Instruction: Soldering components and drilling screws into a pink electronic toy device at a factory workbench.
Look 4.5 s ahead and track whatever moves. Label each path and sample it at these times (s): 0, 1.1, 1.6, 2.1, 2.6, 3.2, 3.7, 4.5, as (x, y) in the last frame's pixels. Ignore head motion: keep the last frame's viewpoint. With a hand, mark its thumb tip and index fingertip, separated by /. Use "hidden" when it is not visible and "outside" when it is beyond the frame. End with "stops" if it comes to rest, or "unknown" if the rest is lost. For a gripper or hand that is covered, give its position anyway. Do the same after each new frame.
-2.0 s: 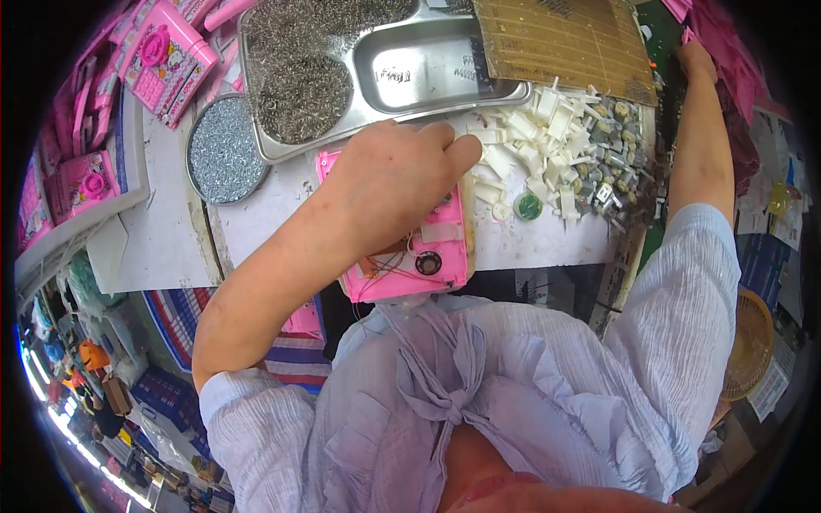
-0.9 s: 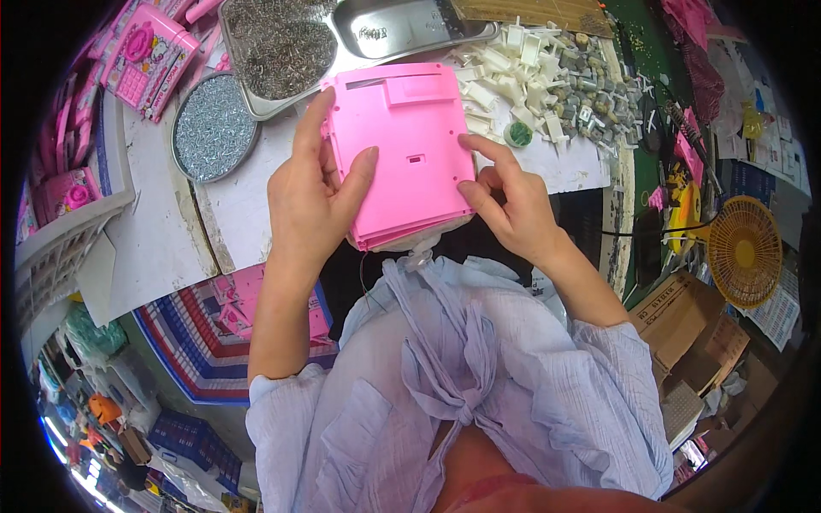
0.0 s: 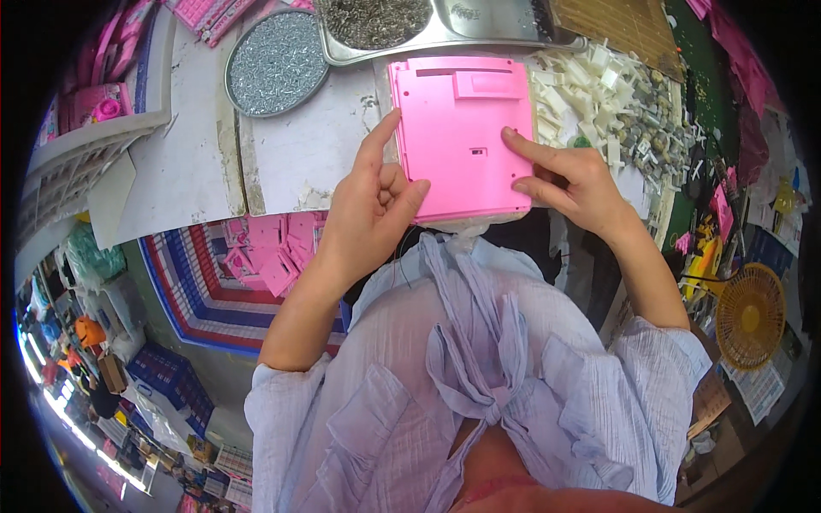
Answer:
left hand: (418, 184)/(390, 114) (276, 68)/(269, 72) (247, 67)/(245, 62) (327, 105)/(323, 101) (453, 189)/(448, 196) (401, 94)/(386, 100) (411, 98)/(383, 113) (415, 123)/(415, 111)
right hand: (520, 187)/(502, 134) (291, 43)/(299, 40) outside (514, 66)/(507, 54) (461, 215)/(470, 183) (567, 127)/(564, 116) (525, 132)/(521, 121) (541, 143)/(540, 115)

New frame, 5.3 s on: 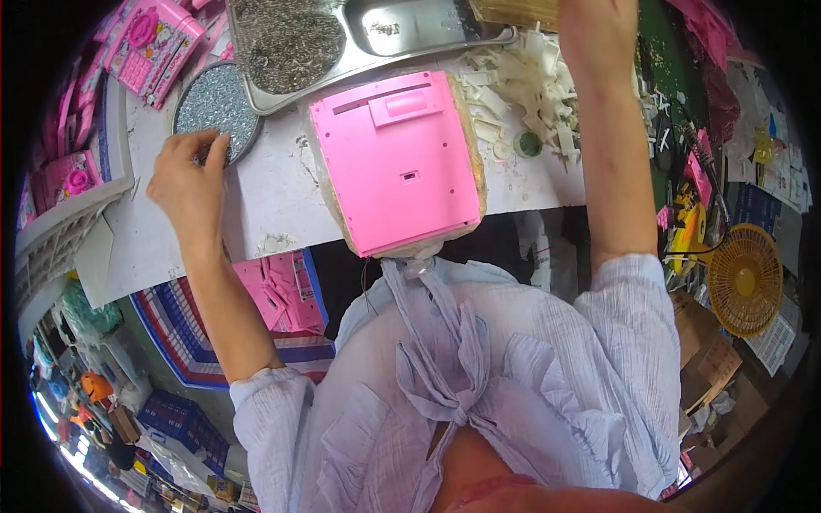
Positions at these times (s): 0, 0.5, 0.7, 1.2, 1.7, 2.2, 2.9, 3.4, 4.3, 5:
grey electric screwdriver: hidden hidden (684, 93) (681, 290) (658, 294) (680, 256) (702, 255) (650, 256) (645, 230) (569, 11)
left hand: (217, 135)/(211, 137) (203, 114)/(195, 130) (183, 113)/(180, 136) (444, 241)/(450, 233) (446, 235)/(438, 232) (470, 287)/(472, 278) (478, 268)/(476, 264) (384, 212)/(376, 205) (407, 205)/(404, 200) (411, 209)/(407, 205)

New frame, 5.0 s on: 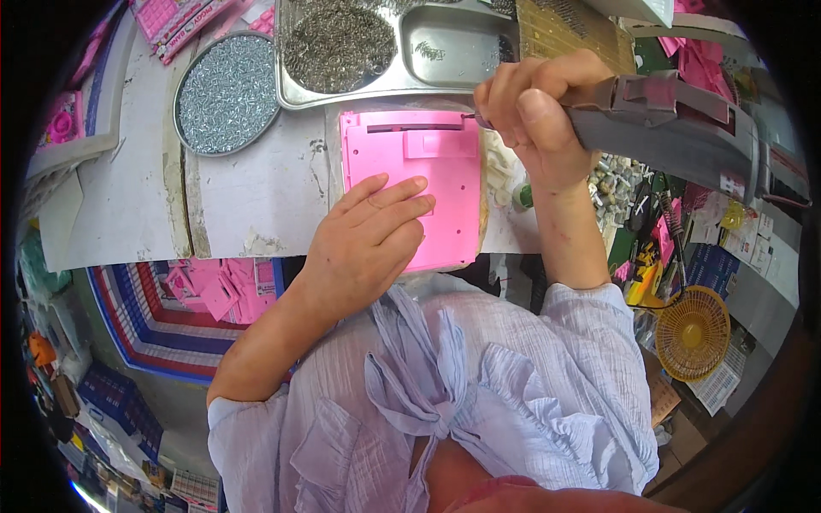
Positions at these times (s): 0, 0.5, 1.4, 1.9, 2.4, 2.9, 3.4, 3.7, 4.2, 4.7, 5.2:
grey electric screwdriver: (635, 126) (625, 89) (625, 210) (496, 19) (503, 84) (489, 326) (489, 309) (494, 315) (558, 375) (595, 374) (567, 435)
left hand: (412, 238)/(411, 235) (413, 233)/(411, 231) (305, 147)/(292, 125) (232, 92)/(223, 100) (324, 172)/(315, 164) (358, 199)/(345, 196) (242, 103)/(232, 105) (245, 94)/(237, 92) (241, 71)/(228, 76) (254, 97)/(243, 93) (335, 210)/(336, 200)
right hand: (532, 95)/(543, 108) (480, 99)/(498, 88) (543, 213)/(489, 147) (318, 71)/(350, 63) (317, 142)/(351, 115) (396, 327)/(354, 212) (338, 314)/(359, 256) (324, 288)/(345, 275) (450, 368)/(461, 272) (471, 363)/(482, 289) (528, 426)/(489, 365)

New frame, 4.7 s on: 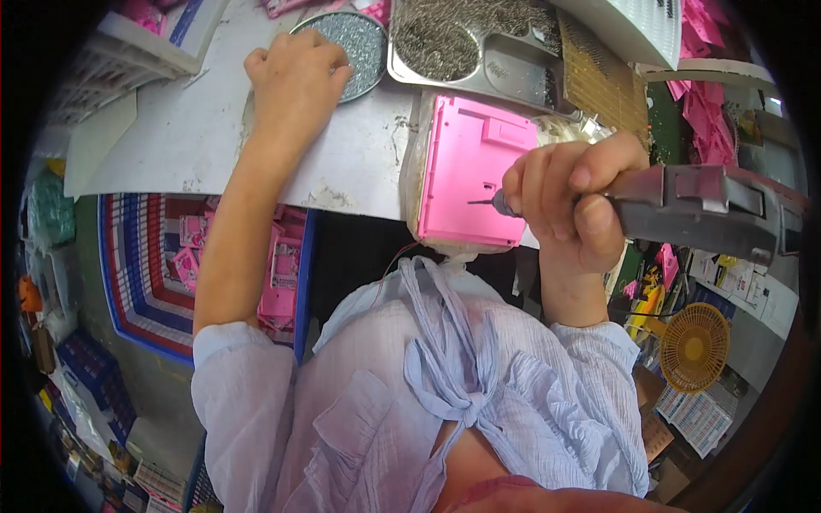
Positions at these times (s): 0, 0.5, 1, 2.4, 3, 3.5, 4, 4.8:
pink plastic back cover: (476, 172) (476, 172) (476, 172) (476, 172) (476, 172) (476, 172) (476, 172) (205, 276)
grey electric screwdriver: (661, 205) (668, 216) (652, 236) (563, 300) (674, 273) (671, 204) (666, 261) (679, 97)
left hand: (348, 70)/(337, 64) (418, 168)/(422, 159) (432, 220)/(440, 216) (429, 253)/(457, 193) (470, 222)/(492, 201) (478, 220)/(498, 197) (483, 216)/(501, 196) (202, 294)/(206, 302)
right hand: (587, 211)/(585, 170) (639, 229)/(612, 180) (623, 269)/(591, 211) (426, 270)/(452, 255) (639, 266)/(638, 239) (616, 166)/(617, 152) (622, 244)/(612, 220) (653, 103)/(652, 60)

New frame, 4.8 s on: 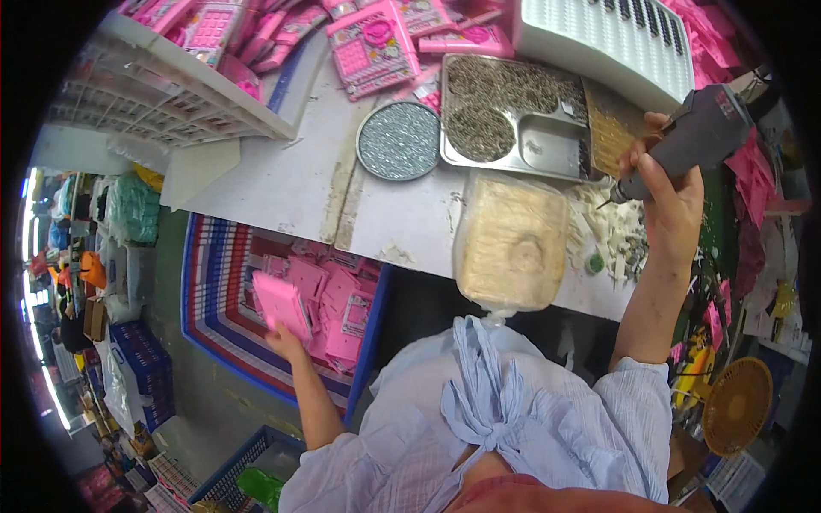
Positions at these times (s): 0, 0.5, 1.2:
grey electric screwdriver: (682, 144) (682, 112) (609, 34)
pink electronic toy body: (372, 50) (375, 47) (520, 240)
left hand: (276, 319)/(278, 328) (359, 62)/(332, 53) (457, 258)/(478, 247)
right hand: (645, 157)/(647, 116) (641, 145)/(667, 104) (566, 222)/(527, 219)

